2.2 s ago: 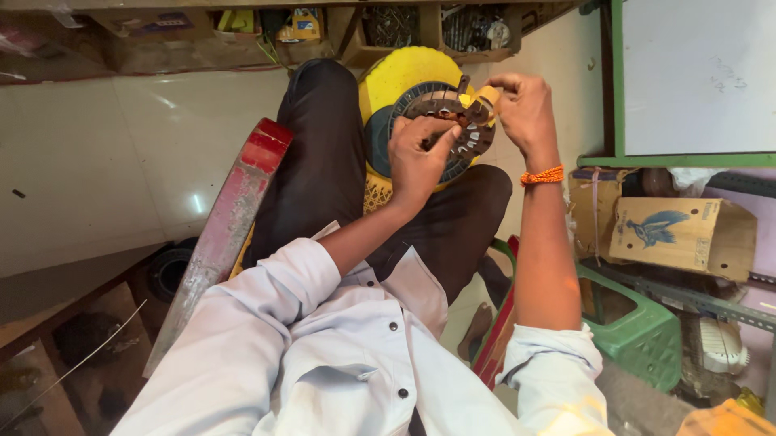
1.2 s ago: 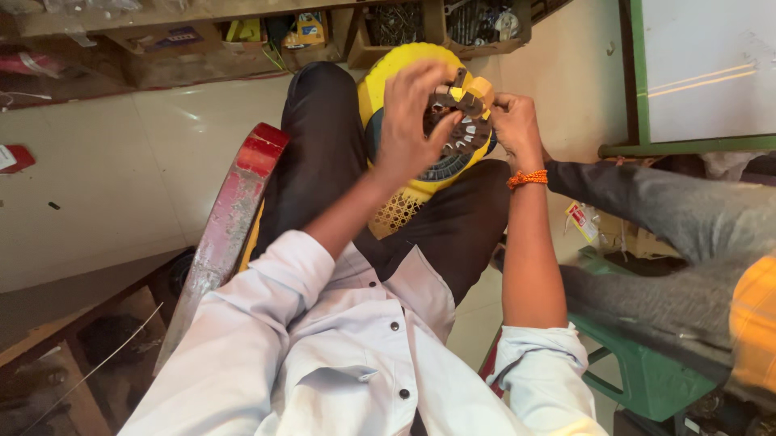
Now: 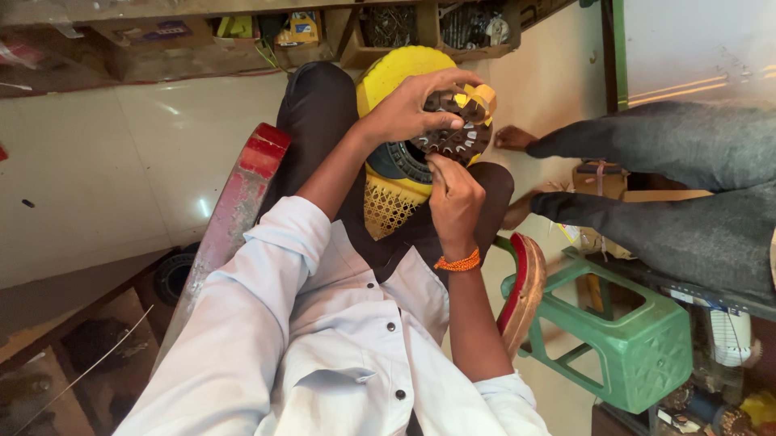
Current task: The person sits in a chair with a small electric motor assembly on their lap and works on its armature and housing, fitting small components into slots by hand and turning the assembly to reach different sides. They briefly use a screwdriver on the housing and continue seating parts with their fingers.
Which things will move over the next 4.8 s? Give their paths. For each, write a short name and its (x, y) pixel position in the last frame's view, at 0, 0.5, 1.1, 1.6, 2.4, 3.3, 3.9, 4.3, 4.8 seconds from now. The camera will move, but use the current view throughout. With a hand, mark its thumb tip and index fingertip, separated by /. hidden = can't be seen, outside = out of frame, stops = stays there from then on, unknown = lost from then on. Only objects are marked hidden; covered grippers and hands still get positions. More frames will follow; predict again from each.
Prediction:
left hand: (463, 127)/(481, 67) (451, 158)/(448, 149) (451, 133)/(449, 137) (456, 132)/(467, 68) (457, 132)/(465, 91) (446, 158)/(460, 140) (458, 125)/(457, 130) (454, 126)/(442, 128) (460, 129)/(475, 75)
right hand: (437, 168)/(434, 155) (476, 178)/(477, 173) (496, 79)/(498, 74) (488, 95)/(488, 98) (506, 111)/(502, 112) (447, 175)/(452, 169) (493, 68)/(490, 61) (488, 91)/(490, 88) (513, 108)/(505, 108)

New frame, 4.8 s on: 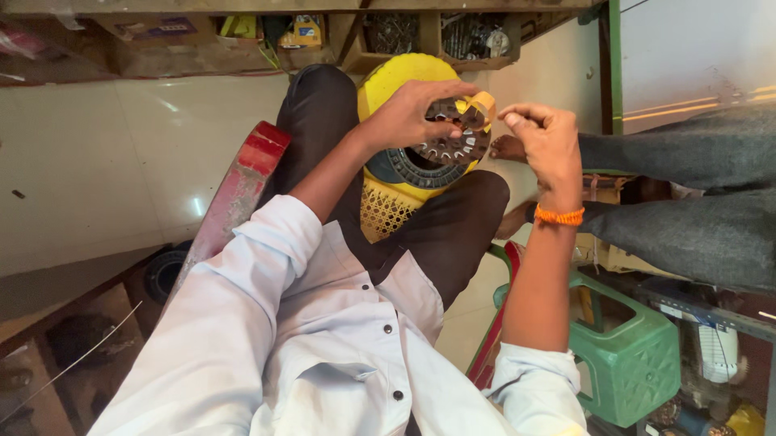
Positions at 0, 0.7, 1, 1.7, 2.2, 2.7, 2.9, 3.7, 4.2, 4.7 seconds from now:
left hand: (459, 136)/(475, 83) (457, 136)/(459, 110) (454, 140)/(459, 116) (455, 140)/(469, 111) (466, 141)/(469, 116) (473, 133)/(471, 110) (472, 133)/(468, 110) (451, 173)/(459, 147) (466, 183)/(468, 171) (456, 147)/(455, 138)
right hand: (511, 118)/(504, 117) (496, 102)/(488, 102) (500, 133)/(499, 130) (447, 164)/(446, 155) (448, 168)/(444, 159) (446, 174)/(446, 166) (445, 172)/(444, 163) (455, 174)/(460, 163) (484, 194)/(486, 184) (484, 104)/(489, 96)

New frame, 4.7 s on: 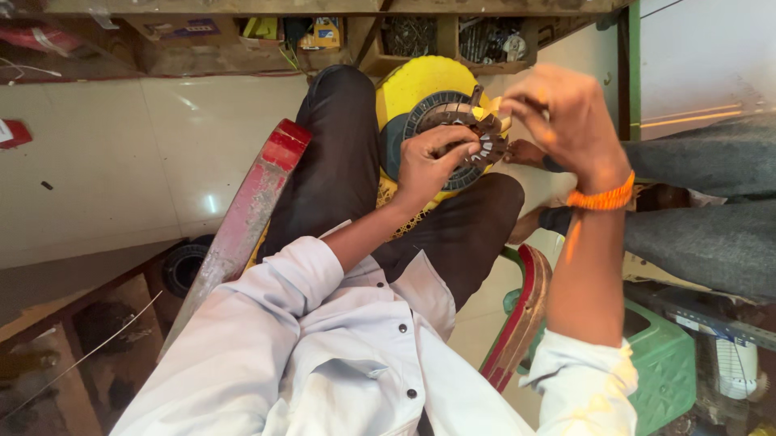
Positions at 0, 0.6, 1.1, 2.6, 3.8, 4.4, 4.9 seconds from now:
left hand: (474, 147)/(473, 139) (469, 137)/(467, 128) (481, 141)/(485, 101) (478, 144)/(499, 70) (474, 140)/(473, 138) (472, 139)/(484, 94) (471, 144)/(484, 97)
right hand: (504, 105)/(510, 97) (492, 104)/(492, 101) (523, 121)/(519, 120) (484, 162)/(480, 149) (522, 73)/(518, 70) (517, 107)/(514, 107) (526, 144)/(523, 143)

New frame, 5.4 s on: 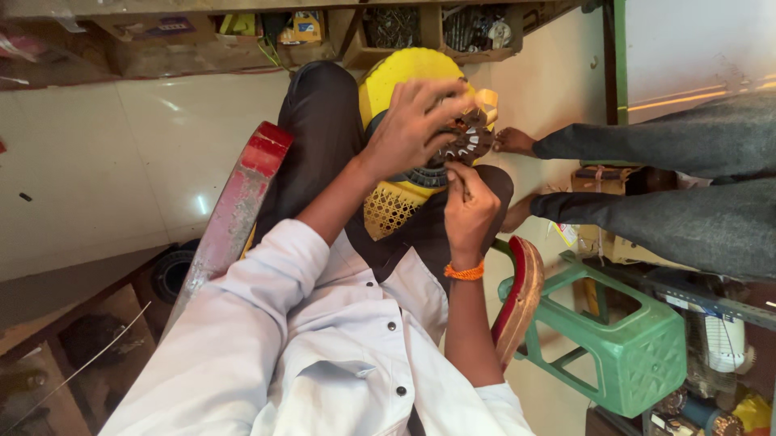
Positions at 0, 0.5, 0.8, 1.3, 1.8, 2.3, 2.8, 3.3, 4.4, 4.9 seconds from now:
left hand: (452, 144)/(469, 105) (462, 146)/(458, 140) (454, 132)/(452, 132) (452, 132)/(451, 99) (458, 141)/(474, 79) (456, 152)/(471, 127) (456, 141)/(455, 137) (462, 144)/(456, 141) (458, 138)/(483, 73) (461, 136)/(473, 92)
right hand: (451, 172)/(451, 164) (496, 122)/(501, 117) (491, 71)/(494, 67) (492, 97)/(491, 95) (511, 132)/(507, 131) (457, 169)/(457, 160) (504, 106)/(510, 101) (497, 79)/(500, 80) (528, 98)/(525, 96) (529, 135)/(527, 136)

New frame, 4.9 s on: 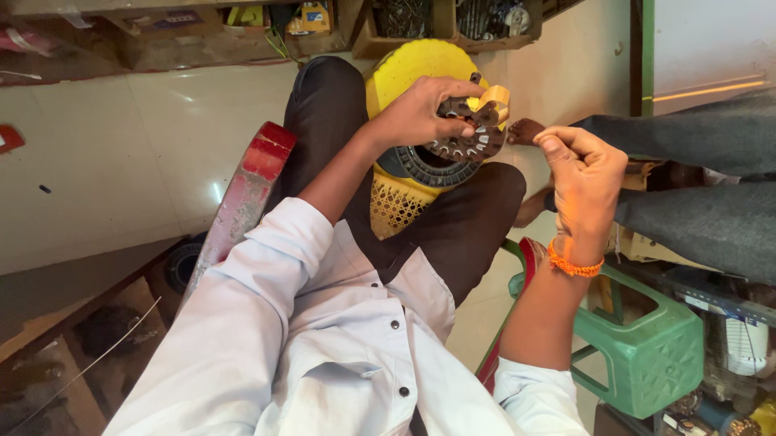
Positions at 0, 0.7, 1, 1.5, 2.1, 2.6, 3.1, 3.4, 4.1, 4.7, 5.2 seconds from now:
left hand: (470, 135)/(484, 89) (470, 133)/(489, 110) (468, 131)/(488, 109) (467, 131)/(486, 111) (455, 175)/(467, 163) (464, 142)/(464, 144) (457, 137)/(450, 134) (463, 135)/(467, 95) (475, 135)/(486, 50) (468, 137)/(487, 79) (467, 142)/(460, 143)
right hand: (542, 137)/(540, 138) (511, 136)/(506, 137) (545, 107)/(535, 112) (493, 158)/(488, 157) (458, 199)/(458, 190) (518, 70)/(516, 66) (512, 82)/(509, 78) (530, 105)/(527, 104) (559, 104)/(553, 103) (454, 191)/(453, 184) (496, 121)/(496, 114)

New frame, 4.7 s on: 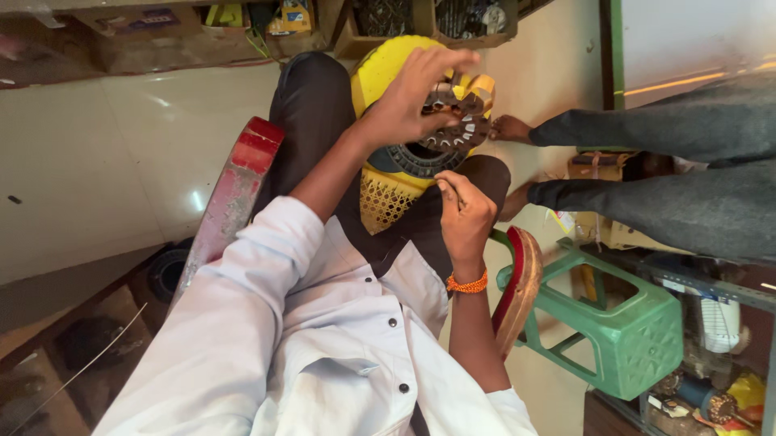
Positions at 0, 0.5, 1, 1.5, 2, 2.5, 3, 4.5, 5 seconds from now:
left hand: (455, 127)/(472, 68) (454, 132)/(447, 133) (450, 121)/(445, 114) (461, 124)/(473, 69) (455, 124)/(473, 74) (457, 142)/(452, 137) (450, 122)/(445, 119) (457, 130)/(462, 96) (449, 158)/(452, 146)
right hand: (444, 180)/(442, 173) (483, 108)/(483, 101) (491, 78)/(485, 66) (520, 90)/(517, 92) (444, 154)/(446, 148) (479, 154)/(482, 143) (493, 70)/(489, 62) (453, 144)/(454, 139) (455, 186)/(452, 176)

